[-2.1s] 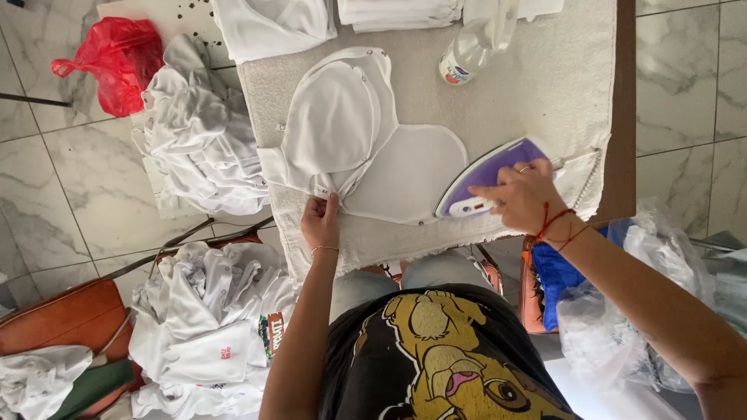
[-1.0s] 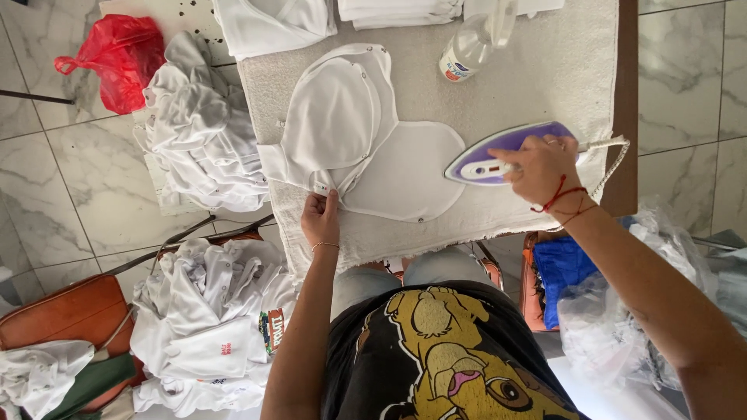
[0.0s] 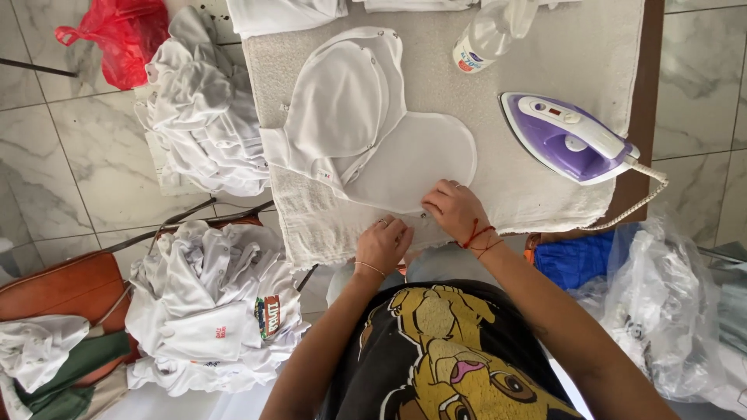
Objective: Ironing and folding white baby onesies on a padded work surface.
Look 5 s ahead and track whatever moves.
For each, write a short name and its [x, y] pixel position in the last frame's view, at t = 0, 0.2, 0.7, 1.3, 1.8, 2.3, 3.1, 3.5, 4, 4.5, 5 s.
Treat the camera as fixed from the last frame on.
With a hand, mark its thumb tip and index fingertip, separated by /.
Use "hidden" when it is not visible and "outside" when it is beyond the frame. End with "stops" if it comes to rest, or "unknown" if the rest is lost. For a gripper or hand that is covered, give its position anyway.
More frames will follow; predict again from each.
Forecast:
white onesie with teddy bear print: [365, 131] [362, 130] [361, 131] [349, 134] [310, 224] [380, 264] [379, 174] [385, 173] [378, 175] [383, 176] [383, 173]
left hand: [413, 231]/[403, 235] [411, 232]/[402, 236] [419, 216]/[415, 212] [343, 176]/[338, 189] [306, 261]/[322, 227] [303, 259]/[281, 251] [410, 219]/[401, 197] [296, 165]/[291, 161] [363, 215]/[346, 216] [378, 164]/[378, 155] [422, 155]/[414, 153]
right hand: [424, 203]/[426, 203] [421, 205]/[426, 202] [426, 197]/[427, 195] [394, 163]/[384, 163] [349, 191]/[351, 193] [442, 238]/[434, 222] [437, 156]/[404, 171] [415, 178]/[414, 181] [415, 175]/[424, 172] [436, 158]/[438, 154] [429, 152]/[426, 146]

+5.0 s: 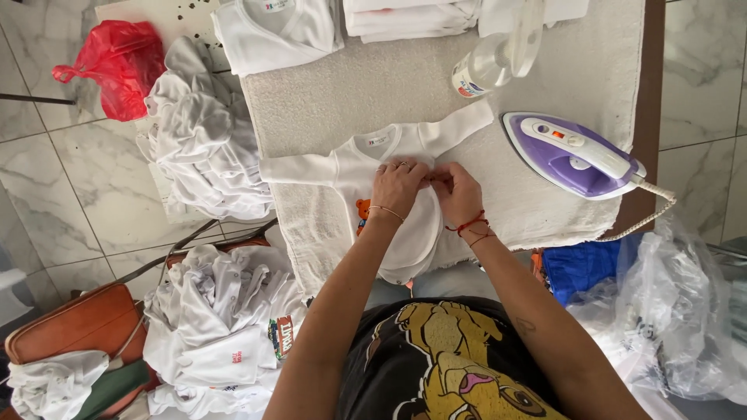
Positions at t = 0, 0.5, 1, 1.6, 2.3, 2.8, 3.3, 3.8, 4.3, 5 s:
white onesie with teddy bear print: [391, 201] [393, 198] [391, 194] [403, 200] [382, 175] [382, 180] [382, 177] stops
left hand: [429, 180]/[420, 178] [432, 172]/[428, 172] [437, 159]/[438, 164] [411, 153]/[391, 150] [389, 256]/[389, 230] [366, 212]/[360, 213] [403, 249]/[394, 238] [392, 248]/[389, 243] [385, 243]/[380, 242] [383, 244]/[375, 242]
right hand: [436, 179]/[433, 172] [442, 176]/[450, 166] [452, 171]/[450, 164] [449, 153]/[450, 165] [416, 240]/[408, 239] [410, 256]/[406, 251] [413, 241]/[405, 240] [409, 239]/[403, 234] [405, 240]/[409, 236] [390, 242]/[393, 239]

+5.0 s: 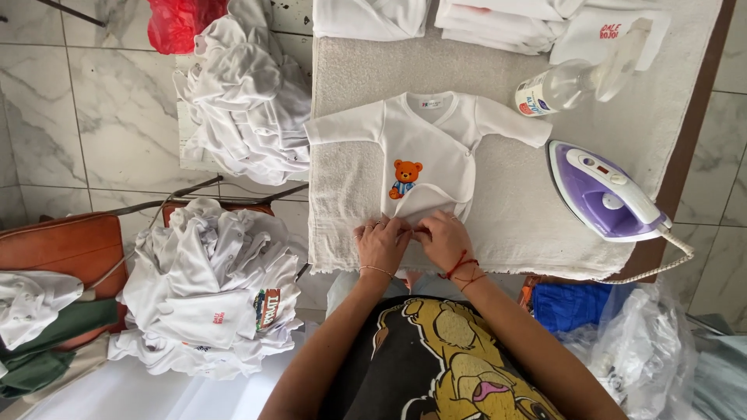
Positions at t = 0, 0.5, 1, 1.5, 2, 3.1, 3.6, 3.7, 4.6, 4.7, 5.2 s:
white onesie with teddy bear print: [428, 161] [426, 159] [427, 164] [430, 169] [430, 172] [431, 165] [434, 164] [440, 167] [414, 172] stops
left hand: [409, 234]/[402, 230] [404, 235]/[396, 231] [404, 244]/[393, 240] [415, 244]/[408, 240] [410, 240]/[403, 235] [400, 228]/[399, 221] [365, 112]/[367, 128] [352, 116]/[356, 119] [426, 251]/[442, 236] [427, 250]/[445, 238] [411, 236]/[394, 225]
right hand: [418, 232]/[421, 231] [419, 228]/[418, 226] [420, 234]/[416, 230] [440, 246]/[447, 236] [451, 246]/[450, 242] [487, 209]/[480, 210] [517, 120]/[515, 132] [542, 126]/[542, 127] [486, 245]/[475, 246] [471, 249]/[460, 244] [418, 244]/[406, 230]

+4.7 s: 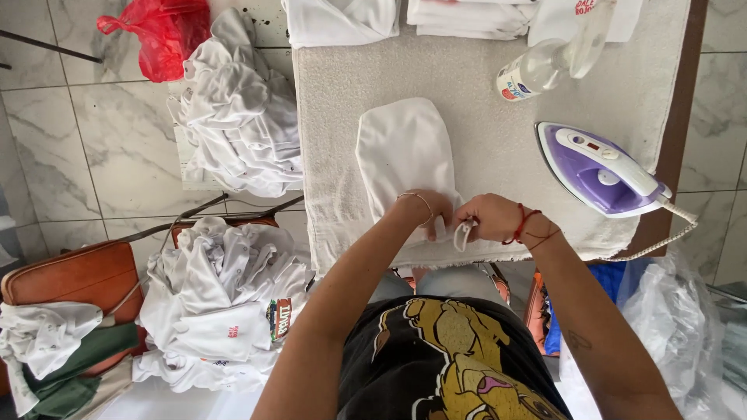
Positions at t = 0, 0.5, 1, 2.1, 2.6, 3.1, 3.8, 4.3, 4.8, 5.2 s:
white onesie with teddy bear print: [406, 166] [403, 163] [405, 165] [405, 169] [404, 161] [400, 159] [401, 159] [401, 160] [403, 153] [428, 162]
left hand: [427, 245]/[444, 230] [406, 231]/[389, 222] [420, 237]/[414, 233] [372, 148]/[354, 141] [378, 150]/[365, 153] [384, 156]/[369, 153] [381, 156]/[368, 152] [382, 156]/[367, 152] [418, 172]/[406, 175] [441, 216]/[425, 213]
right hand: [468, 239]/[456, 234] [415, 239]/[403, 226] [427, 229]/[430, 225] [429, 173]/[426, 167] [393, 151]/[395, 148] [387, 153]/[391, 150] [386, 154]/[391, 152] [385, 154]/[392, 151] [423, 157]/[429, 153] [471, 216]/[474, 204]

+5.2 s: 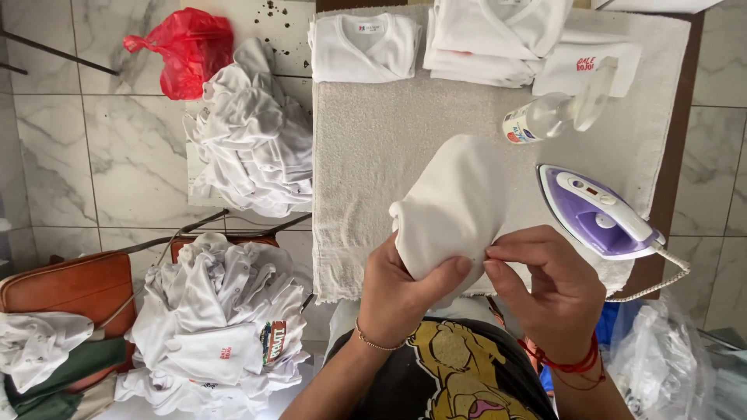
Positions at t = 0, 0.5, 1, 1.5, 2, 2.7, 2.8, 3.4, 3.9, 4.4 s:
white onesie with teddy bear print: [452, 210] [447, 248] [443, 253] [444, 254] [466, 285] [429, 193] [428, 190] stops
left hand: [462, 262]/[445, 256] [472, 298]/[449, 287] [472, 304]/[446, 297] [465, 302]/[439, 283] [452, 328]/[455, 280] [382, 245]/[376, 240] [407, 278]/[392, 260] [429, 250]/[416, 228] [392, 260]/[383, 250] [390, 250]/[377, 242]
right hand: [490, 264]/[494, 253] [489, 294]/[497, 291] [483, 299]/[493, 302] [472, 308]/[483, 302] [516, 245]/[483, 215] [483, 232]/[490, 218] [480, 256]/[496, 240] [519, 249]/[517, 250] [453, 261]/[443, 260] [463, 254]/[459, 255]

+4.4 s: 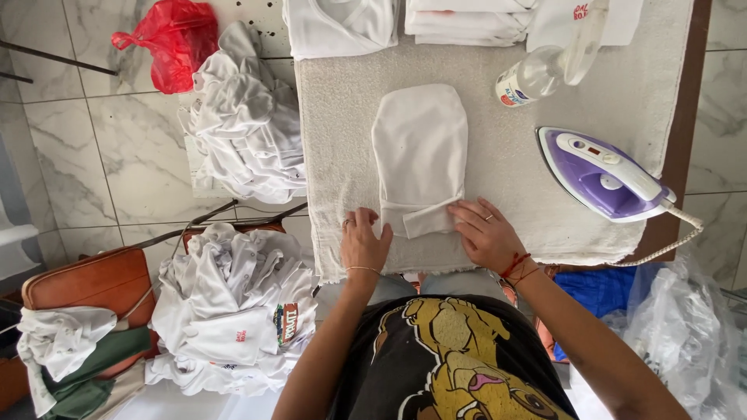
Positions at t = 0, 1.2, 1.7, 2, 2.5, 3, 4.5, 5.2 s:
white onesie with teddy bear print: [420, 160] [427, 179] [434, 200] [425, 209] [429, 205] [429, 210] [343, 23] [343, 23]
crumpled white onesie with orange print: hidden hidden hidden hidden hidden hidden [219, 118] [173, 176]
left hand: [387, 228]/[373, 221] [373, 167]/[393, 164] [400, 191]/[401, 193] [392, 224]/[398, 216] [395, 218]/[398, 221] [391, 217]/[382, 225] [246, 149]/[240, 138] [192, 257]/[182, 220]
right hand: [461, 227]/[456, 228] [481, 161]/[460, 158] [470, 187]/[478, 186] [468, 220]/[470, 218] [454, 215]/[462, 217] [471, 207]/[482, 206] [341, 176]/[350, 150] [334, 193]/[331, 182]

